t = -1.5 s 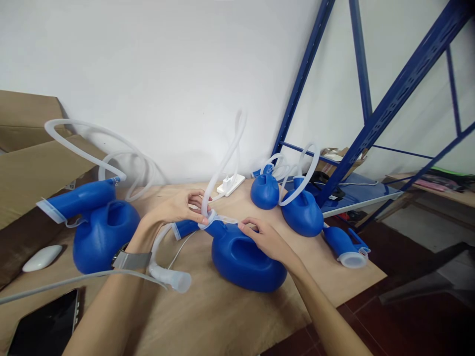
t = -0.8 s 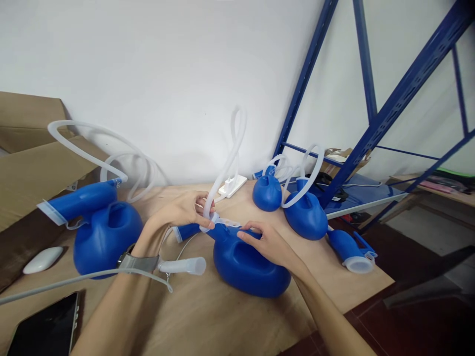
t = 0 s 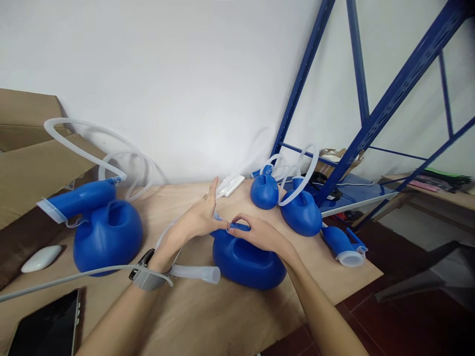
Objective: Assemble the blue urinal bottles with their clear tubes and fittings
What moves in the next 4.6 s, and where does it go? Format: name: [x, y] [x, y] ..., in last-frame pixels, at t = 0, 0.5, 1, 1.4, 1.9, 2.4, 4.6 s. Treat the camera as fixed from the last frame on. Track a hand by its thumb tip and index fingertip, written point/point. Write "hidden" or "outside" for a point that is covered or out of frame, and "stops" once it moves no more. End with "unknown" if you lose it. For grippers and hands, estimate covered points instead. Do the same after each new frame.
blue urinal bottle: [248, 259] [247, 260] [247, 260] [247, 261] [249, 264] [266, 250] [271, 235]
clear corrugated tube: [251, 148] [253, 148] [267, 156] [269, 181] [266, 174] [251, 139] [202, 152]
blue funnel cup with clear cap: [189, 230] [189, 230] [189, 230] [189, 230] [189, 230] [193, 222] [137, 176]
left hand: [229, 226]/[213, 178] [225, 223]/[216, 181] [227, 224]/[217, 182] [224, 224]/[226, 190] [229, 217]/[221, 184] [190, 231]/[191, 212] [123, 154]/[112, 141]
right hand: [230, 227]/[233, 223] [227, 225]/[230, 225] [226, 226]/[234, 230] [224, 228]/[232, 226] [227, 226]/[235, 227] [250, 215]/[251, 216] [193, 217]/[188, 212]

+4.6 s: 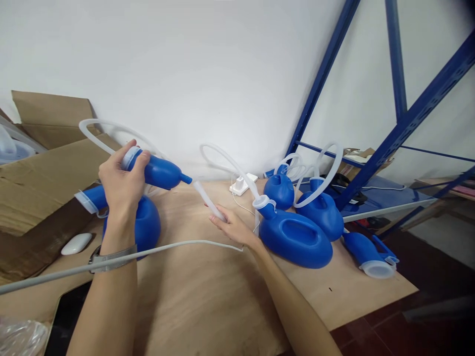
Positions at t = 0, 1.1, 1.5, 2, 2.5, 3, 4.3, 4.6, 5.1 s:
clear corrugated tube: [219, 150] [211, 147] [207, 146] [212, 148] [213, 148] [210, 150] [212, 153] [209, 154] [218, 151]
blue funnel cup with clear cap: [158, 172] [130, 173] [162, 175] [187, 178] [190, 177] [192, 177] [183, 188] [188, 181] [190, 172]
left hand: [147, 151]/[136, 139] [112, 146]/[110, 134] [157, 153]/[148, 159] [177, 157]/[171, 162] [177, 157]/[172, 164] [181, 161]/[171, 165] [178, 157]/[160, 177] [175, 156]/[168, 167] [171, 150]/[167, 158]
right hand: [210, 215]/[204, 209] [204, 204]/[204, 202] [220, 182]/[218, 175] [234, 178]/[234, 189] [238, 169]/[235, 188] [235, 162]/[243, 189] [225, 166]/[234, 197] [233, 162]/[239, 194] [238, 161]/[232, 185]

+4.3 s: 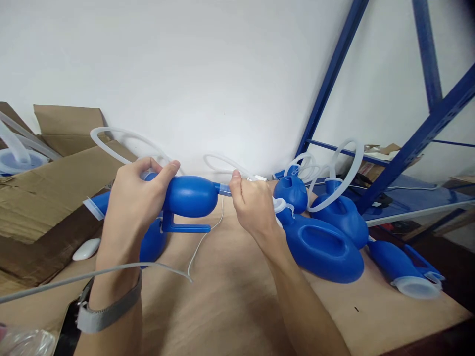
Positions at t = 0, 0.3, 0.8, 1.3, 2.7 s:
blue funnel cup with clear cap: [186, 196] [190, 189] [189, 180] [193, 186] [193, 178]
left hand: [181, 162]/[162, 184] [177, 161]/[170, 173] [172, 155]/[168, 163] [182, 159]/[174, 169] [193, 171]/[174, 154]
right hand: [231, 170]/[242, 203] [239, 165]/[247, 201] [245, 165]/[239, 190] [233, 177]/[237, 191] [237, 194]/[235, 204]

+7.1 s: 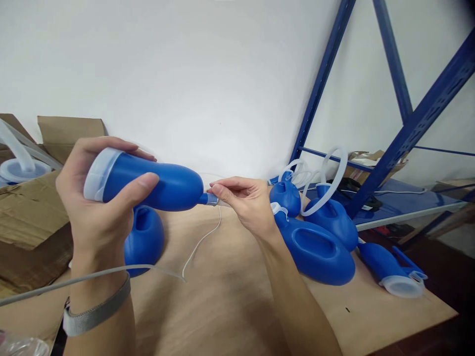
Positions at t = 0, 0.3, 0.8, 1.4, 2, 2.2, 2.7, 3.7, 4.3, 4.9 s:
clear corrugated tube: [223, 202] [222, 201] [235, 198] [232, 203] [232, 205] [230, 206] [267, 207] [267, 205] [266, 203] [264, 203]
blue funnel cup with clear cap: [152, 185] [154, 185] [159, 181] [182, 185] [180, 184] hidden hidden [180, 182] [177, 180] [175, 180]
left hand: [159, 179]/[137, 151] [161, 182]/[136, 153] [161, 163]/[138, 153] [186, 177]/[164, 156] [182, 170]/[166, 156] unknown
right hand: [210, 188]/[209, 186] [208, 185]/[207, 187] [215, 184]/[213, 181] [219, 185]/[214, 187] [222, 185]/[218, 202] [218, 184]/[211, 198] [216, 179]/[208, 185] [218, 178]/[216, 187] [219, 176]/[215, 185] [219, 181]/[213, 179]

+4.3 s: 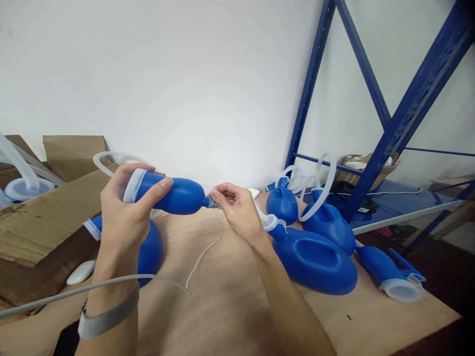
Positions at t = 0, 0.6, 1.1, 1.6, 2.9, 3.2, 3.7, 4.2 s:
blue urinal bottle: [315, 260] [315, 260] [315, 260] [310, 262] [224, 192] [191, 197] [196, 214] [192, 219]
clear corrugated tube: [259, 211] [256, 210] [257, 207] [228, 208] [268, 73] [198, 20] [215, 104] [240, 137]
blue funnel cup with clear cap: [171, 194] [171, 194] [171, 195] [149, 199] [123, 178] [135, 192] [163, 218] [158, 213]
right hand: [209, 189]/[207, 196] [208, 193]/[206, 191] [208, 198]/[203, 197] [297, 235]/[298, 216] [235, 213]/[244, 198] [196, 203]/[200, 191] [186, 209]/[188, 196] [202, 203]/[201, 194]

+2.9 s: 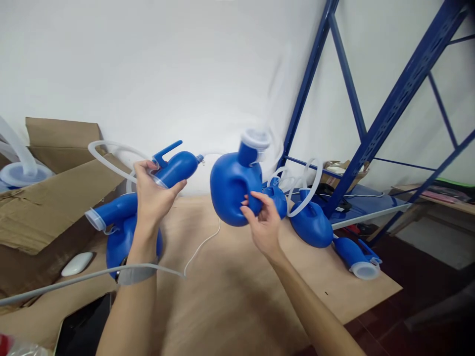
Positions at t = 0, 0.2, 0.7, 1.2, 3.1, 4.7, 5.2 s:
blue urinal bottle: [236, 186] [199, 190] [197, 207] [193, 212] [196, 203] stops
clear corrugated tube: [276, 84] [218, 28] [222, 105] [249, 147] stops
blue funnel cup with clear cap: [177, 168] [162, 180] [176, 206] [178, 201] stops
blue urinal bottle: [277, 200] [277, 200] [277, 200] [277, 200] [247, 283] hidden [201, 274]
clear corrugated tube: [286, 172] [286, 172] [286, 172] [286, 172] [264, 202] [238, 207] [244, 202]
blue funnel cup with clear cap: [265, 185] [265, 185] [265, 185] [265, 185] hidden [281, 184] [322, 168]
left hand: [184, 180]/[155, 169] [172, 187]/[151, 185] [174, 207]/[169, 206] [193, 203]/[179, 199] [260, 211]/[253, 203] unknown
right hand: [242, 206]/[248, 193] [203, 196]/[205, 186] [188, 202]/[189, 190] [202, 197]/[201, 189] [245, 340]/[250, 288] [262, 190]/[264, 192] [282, 175]/[290, 169]

